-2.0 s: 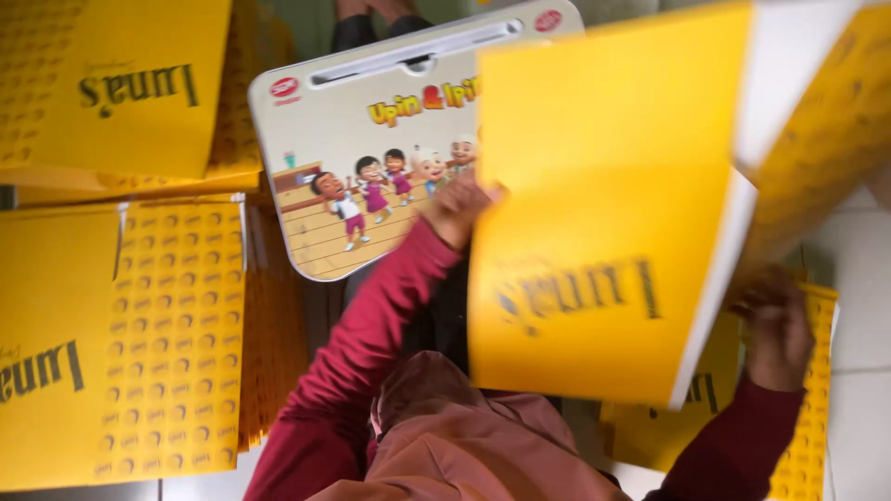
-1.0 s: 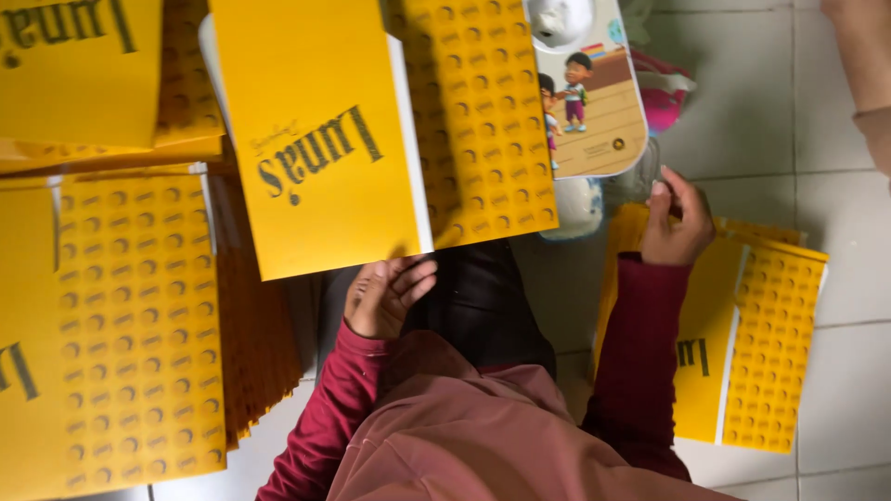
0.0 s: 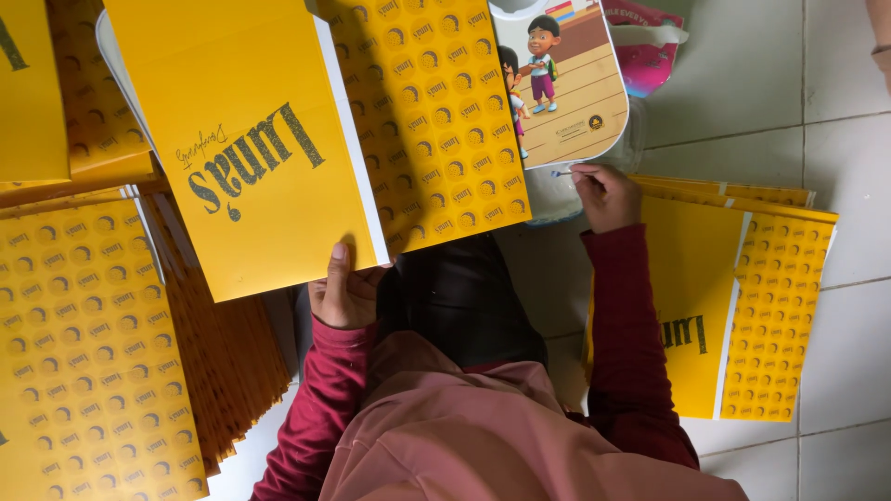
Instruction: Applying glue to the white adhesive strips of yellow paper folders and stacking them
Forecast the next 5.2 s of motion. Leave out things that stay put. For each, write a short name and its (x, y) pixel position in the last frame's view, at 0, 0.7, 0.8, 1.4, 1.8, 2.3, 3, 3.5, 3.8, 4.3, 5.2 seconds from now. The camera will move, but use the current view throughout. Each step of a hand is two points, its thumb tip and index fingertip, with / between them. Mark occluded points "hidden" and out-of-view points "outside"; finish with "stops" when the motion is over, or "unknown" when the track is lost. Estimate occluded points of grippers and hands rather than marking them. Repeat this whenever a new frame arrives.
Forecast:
yellow Luna's paper folder: (323, 125) (319, 130) (322, 129) (321, 132) (322, 136) (322, 139) (331, 138) (331, 138) (307, 148) (307, 139) (349, 127)
glue applicator stick: (568, 173) (564, 174) (561, 177) (588, 181) (569, 183) (565, 183) (570, 191) (616, 206) (531, 231) (367, 247) (360, 209)
left hand: (339, 245)/(336, 238) (340, 249)/(341, 243) (343, 250)/(343, 244) (343, 250)/(345, 245) (343, 252)/(347, 247) (345, 249)/(347, 243) (351, 254)/(353, 247) (364, 259)/(377, 265) (349, 263)/(369, 283) (353, 259)/(358, 242) (389, 261)/(394, 247)
right hand: (574, 176)/(572, 170) (573, 176)/(569, 171) (569, 179)/(566, 174) (617, 174)/(608, 173) (578, 183)/(577, 179) (575, 182)/(571, 179) (578, 187)/(580, 190) (644, 203)/(638, 201) (577, 232)/(568, 228) (388, 241)/(374, 244) (374, 200)/(365, 207)

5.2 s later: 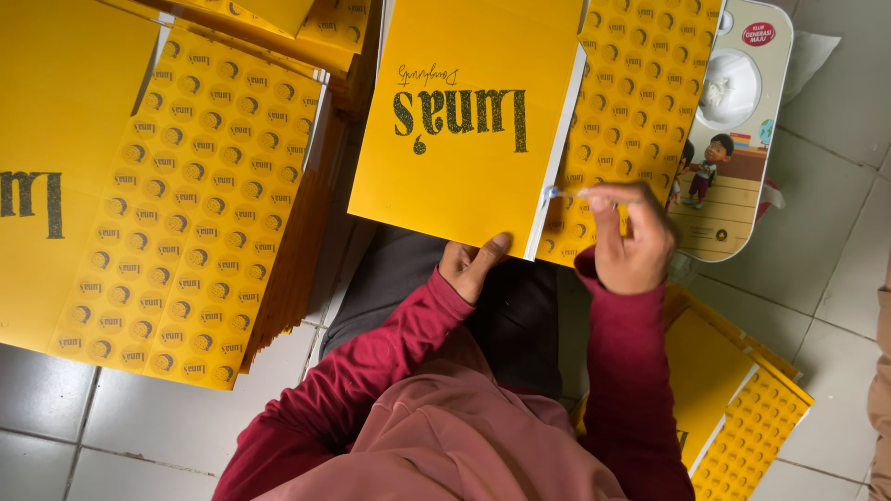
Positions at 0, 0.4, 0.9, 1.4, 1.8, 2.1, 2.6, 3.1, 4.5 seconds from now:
glue applicator stick: (579, 195) (562, 252) (592, 138) (577, 203) (613, 86) (598, 170) (625, 64) (633, 70) (591, 242)
left hand: (496, 250)/(504, 240) (496, 245)/(504, 235) (493, 249)/(501, 237) (492, 250)/(497, 235) (490, 254)/(494, 238) (490, 253)/(494, 237) (488, 254)/(488, 238) (489, 256)/(489, 238) (504, 239)/(507, 220)
right hand: (602, 193)/(585, 195) (585, 251)/(565, 252) (614, 136)/(596, 135) (599, 201)/(580, 200) (629, 80)/(613, 83) (612, 164)/(593, 164) (651, 51)/(625, 55) (659, 58)/(632, 61) (611, 237)/(585, 239)

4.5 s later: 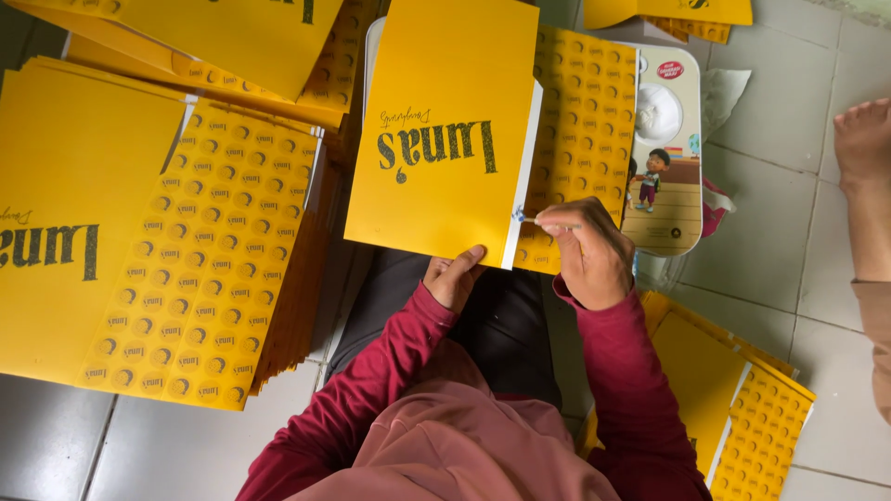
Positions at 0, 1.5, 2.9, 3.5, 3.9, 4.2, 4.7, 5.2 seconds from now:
yellow Luna's paper folder: (494, 139) (482, 154) (481, 153) (496, 166) (497, 159) (490, 160) (493, 152) (477, 126)
glue applicator stick: (540, 221) (533, 279) (540, 275) (757, 284) (659, 275) hidden hidden hidden
left hand: (481, 247)/(481, 231) (485, 227)/(493, 231) (489, 224)/(495, 235) (476, 241)/(486, 236) (449, 261)/(446, 247) (449, 260)/(447, 243) (463, 266)/(457, 248) (470, 239)/(462, 222)
right hand: (555, 214)/(535, 219) (553, 310)/(527, 307) (553, 288)/(542, 284) (791, 324)/(772, 319) (658, 282)/(661, 266) (574, 311)/(577, 298) (560, 308)/(556, 304) (527, 268)/(519, 257)

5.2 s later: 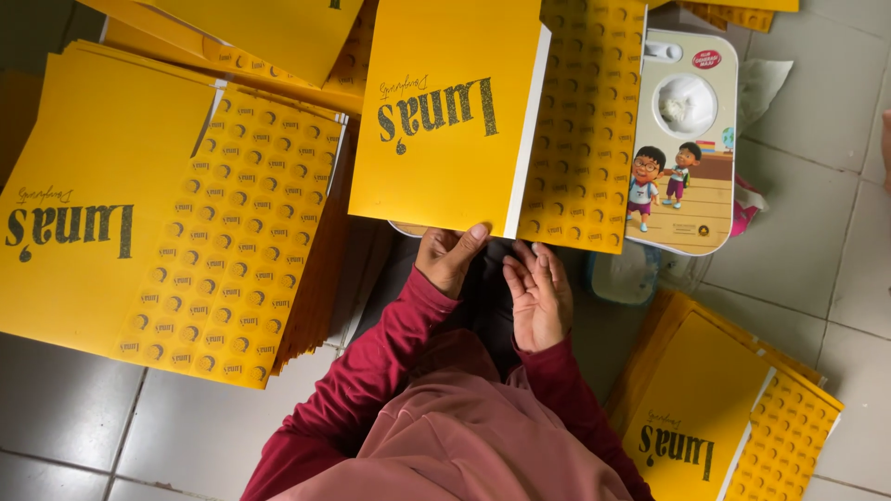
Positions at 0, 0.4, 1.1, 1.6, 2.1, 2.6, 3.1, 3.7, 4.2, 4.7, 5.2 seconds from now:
yellow Luna's paper folder: (498, 111) (512, 115) (516, 110) (521, 127) (521, 130) (519, 134) (515, 134) (517, 129) (521, 120) (523, 132) (527, 127)
left hand: (486, 226)/(479, 208) (498, 225)/(489, 206) (487, 227)/(479, 203) (502, 223)/(499, 214) (503, 234)/(505, 217) (506, 239)/(505, 220) (502, 236)/(498, 215) (506, 237)/(504, 221) (519, 286)/(529, 287) (519, 102)/(523, 93) (535, 117)/(539, 105)
right hand: (543, 258)/(536, 247) (546, 259)/(545, 253) (589, 253)/(583, 241) (563, 256)/(587, 226) (559, 249)/(583, 223) (556, 247)/(565, 229) (527, 253)/(535, 241) (531, 229)/(520, 229) (541, 231)/(528, 231) (542, 232)/(532, 235) (531, 242)/(523, 243)

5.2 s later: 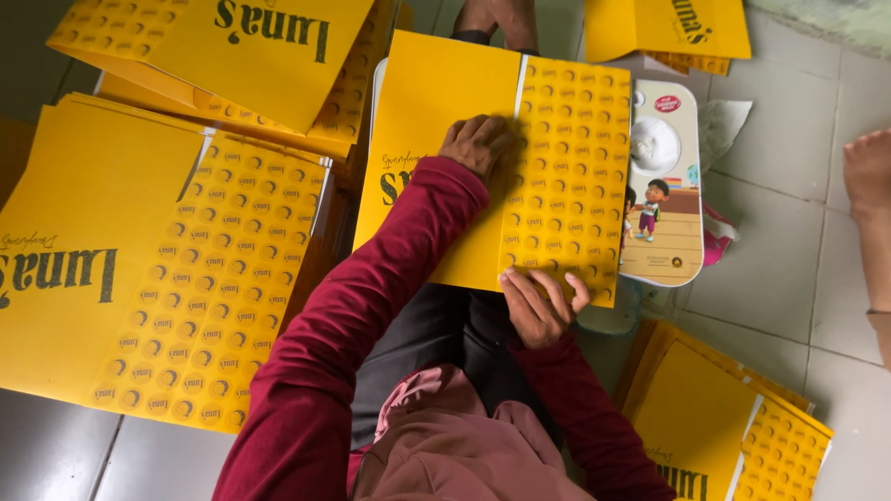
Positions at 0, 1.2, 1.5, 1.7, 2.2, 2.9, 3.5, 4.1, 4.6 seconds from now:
small white tissue wad: (646, 147) (646, 147) (646, 147) (646, 147) (646, 147) (639, 138) (493, 236) (494, 236) (513, 147)
left hand: (507, 160)/(511, 149) (522, 175)/(522, 136) (521, 217)/(519, 138) (521, 216)/(520, 139) (519, 219)/(521, 140) (521, 214)/(516, 137) (513, 159)/(519, 128) (469, 170)/(518, 110) (493, 135)/(509, 117)
right hand: (505, 280)/(499, 281) (508, 278)/(499, 272) (507, 280)/(498, 271) (504, 277)/(499, 271) (509, 283)/(503, 272) (640, 141)/(634, 134) (514, 228)/(496, 224) (515, 230)/(498, 230) (532, 145)/(517, 141)

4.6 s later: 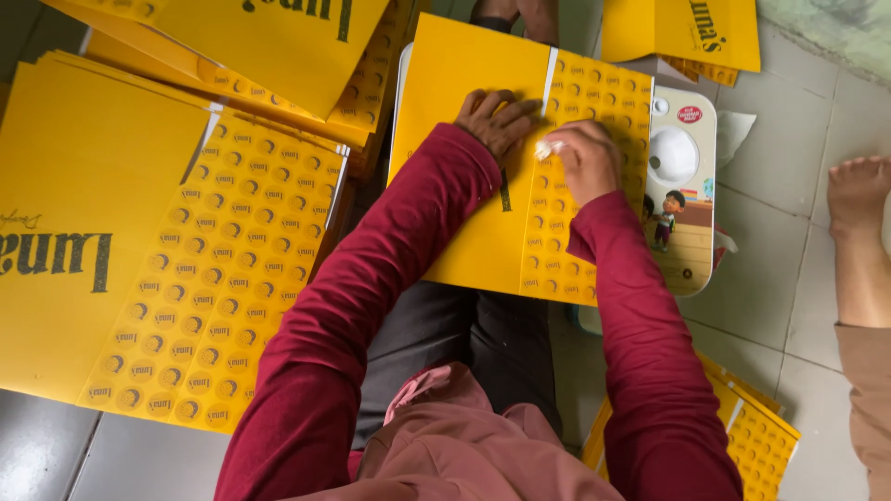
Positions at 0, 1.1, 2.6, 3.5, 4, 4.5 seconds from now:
small white tissue wad: (546, 149) (661, 77) (668, 73) (523, 224) (538, 137) (535, 223)
left hand: (524, 134)/(543, 117) (527, 141)/(546, 115) (533, 139)/(551, 113) (534, 138)/(552, 112) (529, 148)/(550, 115) (554, 151)/(544, 88)
right hand: (562, 147)/(549, 142) (636, 70)/(643, 74) (649, 66)/(651, 44) (558, 246)/(523, 223) (551, 151)/(537, 141) (548, 227)/(535, 219)

